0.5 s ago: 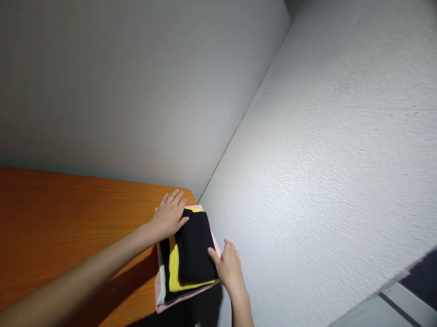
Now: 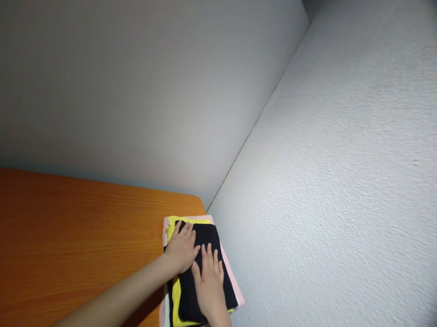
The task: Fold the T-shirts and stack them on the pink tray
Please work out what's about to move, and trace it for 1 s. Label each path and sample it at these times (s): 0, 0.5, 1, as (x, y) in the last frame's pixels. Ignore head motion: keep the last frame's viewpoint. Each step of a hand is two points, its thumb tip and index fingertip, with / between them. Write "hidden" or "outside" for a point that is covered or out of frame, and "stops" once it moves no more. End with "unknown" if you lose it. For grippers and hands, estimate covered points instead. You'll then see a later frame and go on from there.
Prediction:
left hand: (200, 245)/(197, 232) (193, 243)/(195, 230) (128, 254)/(131, 241)
right hand: (195, 264)/(204, 247) (196, 265)/(203, 249) (158, 276)/(184, 239)

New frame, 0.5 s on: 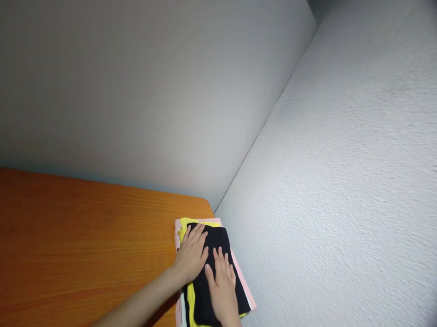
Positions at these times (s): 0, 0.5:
black garment: (213, 268) (218, 276)
left hand: (206, 246)/(207, 233) (147, 255)/(148, 243)
right hand: (209, 268)/(215, 252) (174, 277)/(197, 242)

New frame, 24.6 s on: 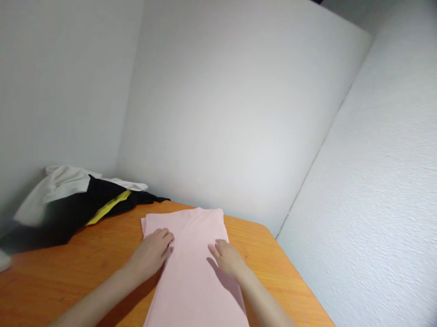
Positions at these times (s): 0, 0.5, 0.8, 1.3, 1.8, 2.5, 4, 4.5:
pink T-shirt: (193, 268) (191, 264) (190, 262) (189, 261) (185, 272) (180, 275) (188, 261) (188, 261)
left hand: (173, 247)/(172, 252) (168, 238)/(163, 241) (163, 244)/(159, 251) (153, 240)/(152, 246) (145, 242)/(147, 243) (143, 243)/(144, 243) unknown

